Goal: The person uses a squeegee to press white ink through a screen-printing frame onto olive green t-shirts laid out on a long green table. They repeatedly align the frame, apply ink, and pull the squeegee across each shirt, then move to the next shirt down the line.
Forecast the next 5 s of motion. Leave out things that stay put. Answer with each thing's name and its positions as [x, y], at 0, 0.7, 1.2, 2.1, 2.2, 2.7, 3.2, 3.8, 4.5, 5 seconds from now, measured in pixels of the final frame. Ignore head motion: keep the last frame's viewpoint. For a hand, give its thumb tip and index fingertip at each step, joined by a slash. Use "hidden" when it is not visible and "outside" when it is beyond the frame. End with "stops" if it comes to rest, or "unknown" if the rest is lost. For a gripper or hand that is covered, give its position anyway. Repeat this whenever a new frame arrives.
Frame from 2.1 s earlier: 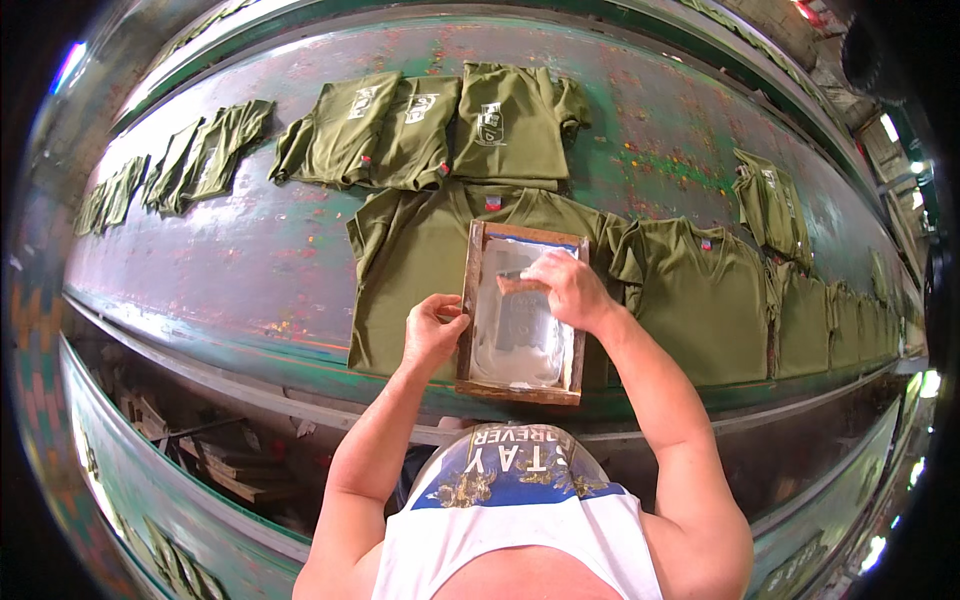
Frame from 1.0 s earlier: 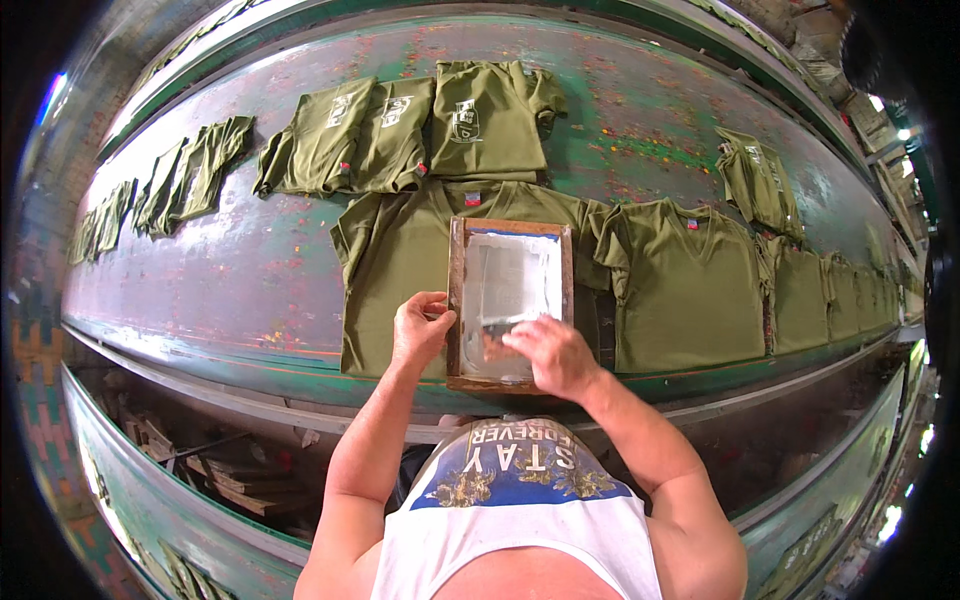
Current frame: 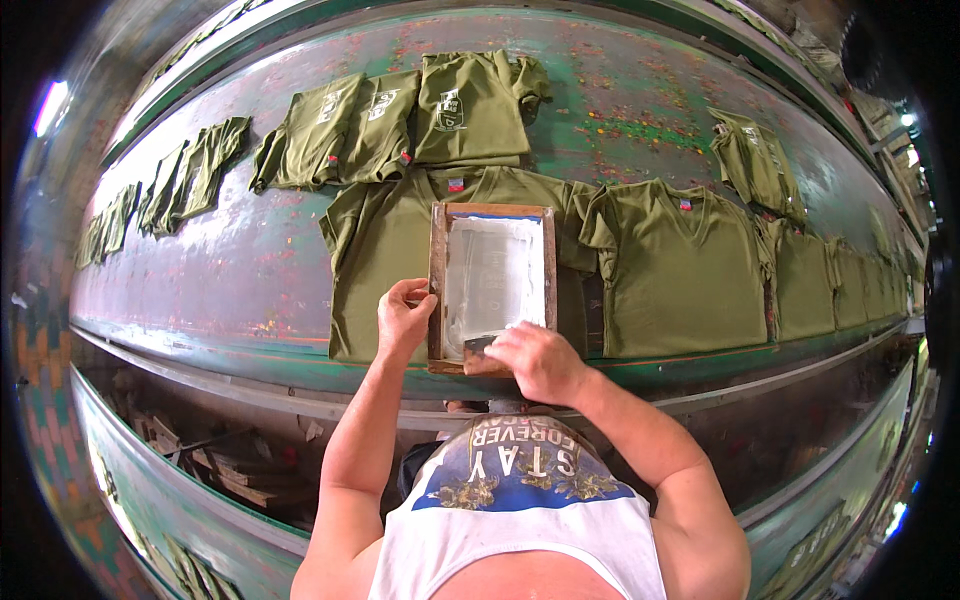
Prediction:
wooden screen-printing frame: [492, 286] [493, 288] [492, 287] [506, 288] [536, 285] [723, 305] [726, 297] stops
small wooden-handled squeegee: [489, 355] [495, 250] [498, 354] [671, 366] [671, 366] [671, 366] [671, 366] [671, 366] [684, 351] [695, 360]
left hand: [431, 299]/[423, 283] [438, 304]/[430, 283] [445, 306]/[434, 280] [450, 320]/[447, 302] [471, 317]/[468, 299] [679, 324]/[691, 301] [685, 324]/[692, 308] [673, 318]/[679, 308] [667, 318]/[671, 305] [673, 305]/[656, 273]
right hand: [513, 361]/[493, 352] [522, 256]/[497, 241] [511, 363]/[490, 350] [564, 338]/[566, 311] [590, 338]/[590, 310] [753, 346]/[749, 327] [751, 337]/[749, 320] [740, 329]/[739, 312] [736, 361]/[733, 348] [738, 361]/[729, 349]

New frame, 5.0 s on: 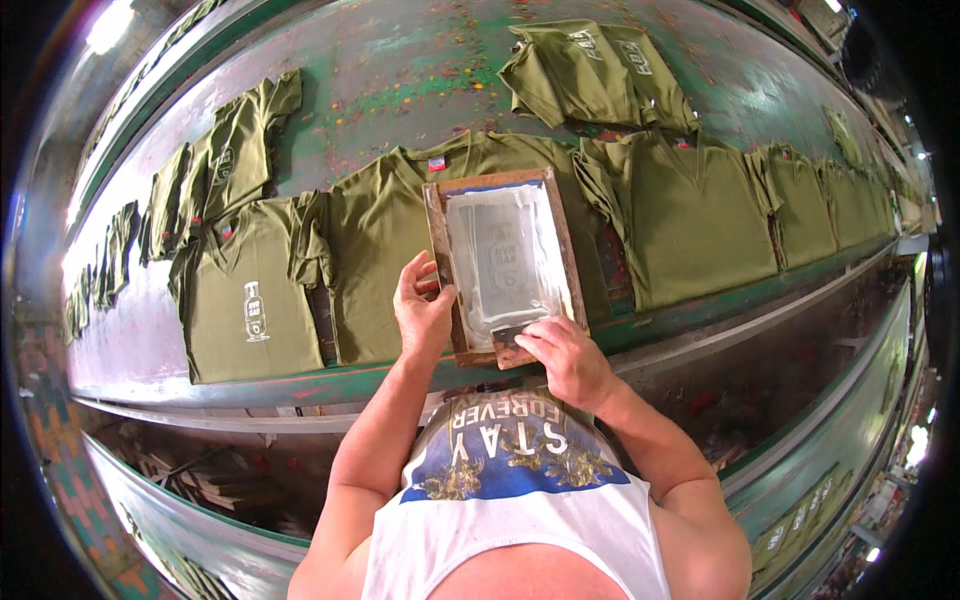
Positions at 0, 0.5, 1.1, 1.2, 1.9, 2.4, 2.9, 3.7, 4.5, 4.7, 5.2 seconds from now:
wooden screen-printing frame: [504, 265] [505, 264] [505, 265] [503, 266] [482, 270] stops
small wooden-handled squeegee: [519, 345] [495, 234] [502, 260] [505, 290] [509, 344] stops
olive green t-shirt: [247, 292] [247, 292] [247, 292] [247, 292] [247, 292] [247, 292] [255, 270] [242, 296] [280, 212] [255, 119] [288, 130]
left hand: [451, 288]/[427, 255] [453, 290]/[427, 255] [454, 288]/[426, 256] [452, 289]/[425, 256] [389, 325]/[374, 293] [268, 382]/[248, 357] [194, 323]/[187, 289] [149, 314]/[125, 290] [146, 209]/[145, 184] [155, 161]/[152, 138] [270, 238]/[267, 225]
right hand: [541, 355]/[523, 339] [523, 238]/[499, 224] [529, 261]/[508, 256] [529, 292]/[509, 285] [404, 388]/[403, 383] [321, 360]/[318, 357] [284, 371]/[274, 363] [262, 378]/[281, 364] [275, 121]/[258, 115] [275, 73]/[248, 74] [375, 222]/[357, 207]

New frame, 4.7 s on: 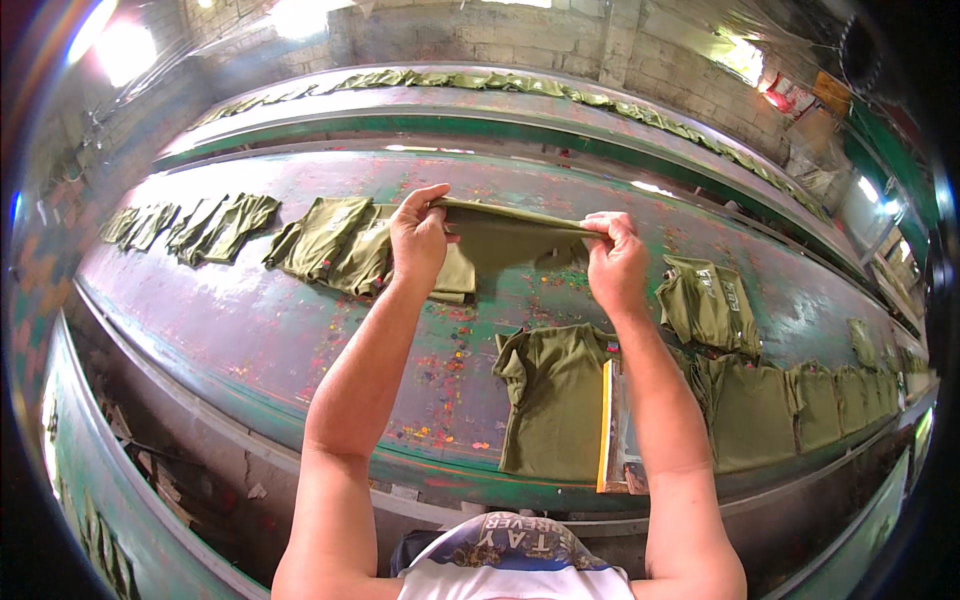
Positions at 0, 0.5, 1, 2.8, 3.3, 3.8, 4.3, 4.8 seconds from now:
wooden screen-printing frame: [619, 426] [619, 426] [619, 426] [649, 423] stops
small wooden-handled squeegee: [636, 478] [640, 477] [645, 475] [644, 473] [640, 414] [642, 442] [641, 415] [636, 479]
olive green t-shirt: [513, 243] [501, 259] stops
left hand: [437, 209]/[447, 189] [440, 336]/[437, 324] [526, 376]/[526, 366] [595, 430]/[580, 413] [590, 427]/[577, 411] [592, 425]/[578, 409] stops
right hand: [597, 240]/[587, 228] [566, 371]/[559, 354] [661, 453]/[665, 449] [663, 467]/[652, 467] [658, 421]/[647, 413] [659, 440]/[649, 436] [658, 420]/[644, 411] [643, 495]/[639, 482]

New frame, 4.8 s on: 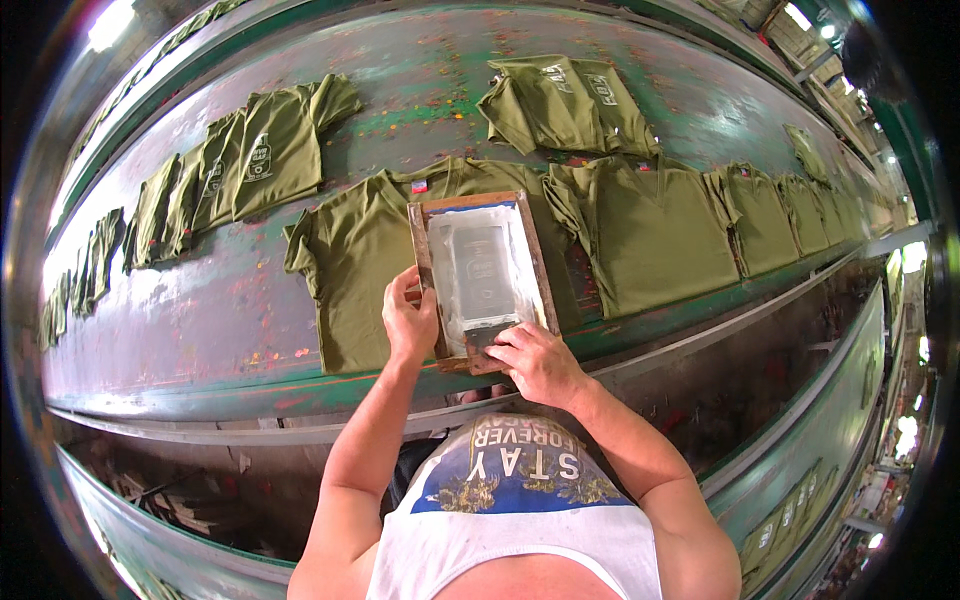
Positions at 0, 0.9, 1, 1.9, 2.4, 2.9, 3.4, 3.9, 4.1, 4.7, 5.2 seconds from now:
small wooden-handled squeegee: [492, 346] [497, 346] [497, 347] [492, 316] [473, 231] [488, 334] [500, 346] [506, 344] [506, 344] [506, 344] hidden
left hand: [430, 293]/[416, 272] [440, 312]/[434, 286] [440, 312]/[434, 286] [431, 302]/[412, 281] [421, 307]/[404, 290] [421, 304]/[407, 288] [424, 303]/[407, 282] [423, 307]/[403, 276] [420, 310]/[406, 277] [413, 297]/[396, 267] [563, 291]/[558, 264]
right hand: [508, 365]/[494, 351] [532, 352]/[529, 336] [534, 353]/[531, 336] [514, 314]/[492, 306] [496, 231]/[470, 223] [508, 344]/[485, 335] [521, 372]/[515, 353] [558, 373]/[557, 358] [559, 371]/[558, 357] [568, 368]/[567, 354] [664, 370]/[666, 359]

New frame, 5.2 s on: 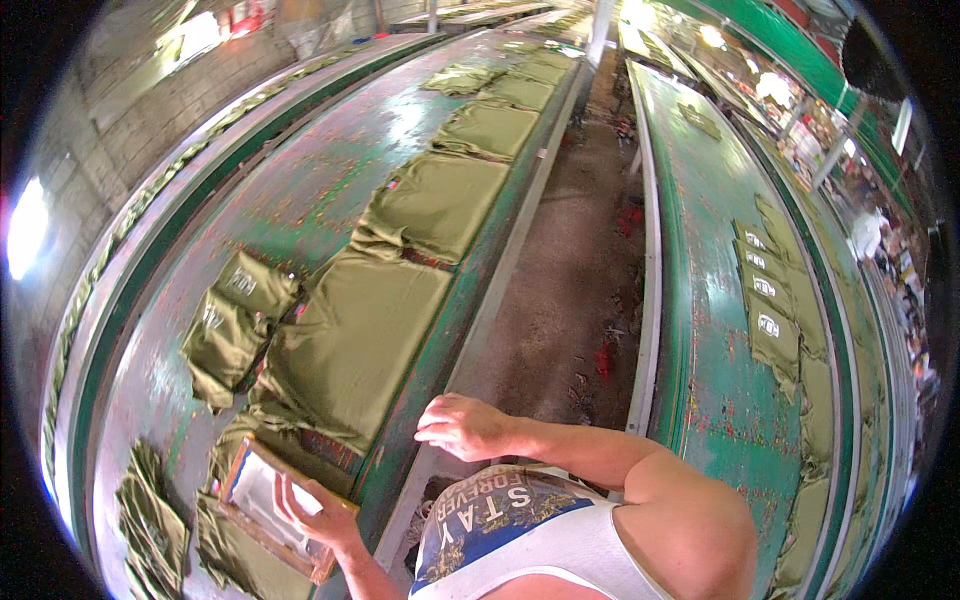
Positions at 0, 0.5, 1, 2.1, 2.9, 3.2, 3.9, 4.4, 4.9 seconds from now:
left hand: [306, 484]/[283, 475] [434, 376]/[433, 358] [472, 368]/[481, 346] [558, 355]/[569, 348] [623, 319]/[630, 317] [646, 313]/[653, 313] [656, 336]/[661, 336] stops
right hand: [433, 446]/[423, 439] [580, 367]/[583, 362] [623, 419]/[638, 397] [610, 427]/[621, 405] [648, 386]/[656, 376] [661, 383]/[669, 373] [658, 410]/[665, 407] stops

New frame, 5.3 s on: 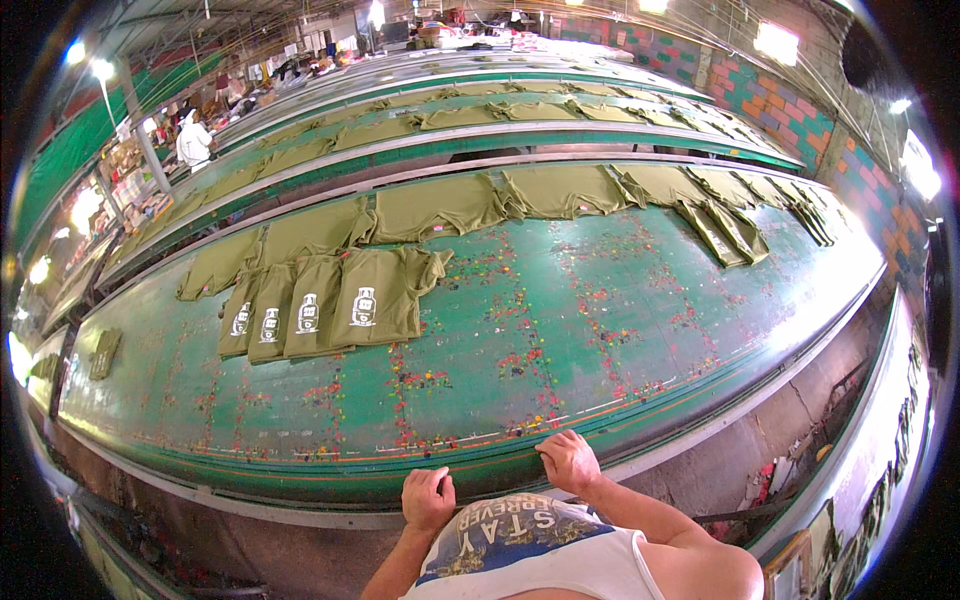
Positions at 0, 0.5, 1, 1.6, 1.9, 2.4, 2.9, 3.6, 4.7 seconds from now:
left hand: [449, 479]/[446, 472] [449, 478]/[446, 471] [451, 478]/[447, 471] [436, 481]/[427, 473] [407, 530]/[405, 526] outside outside outside outside
right hand: [544, 456]/[540, 449] [543, 455]/[539, 449] [546, 456]/[540, 449] [539, 454]/[532, 450] [547, 454]/[540, 451] [516, 477]/[500, 473] [422, 535]/[398, 543] outside outside

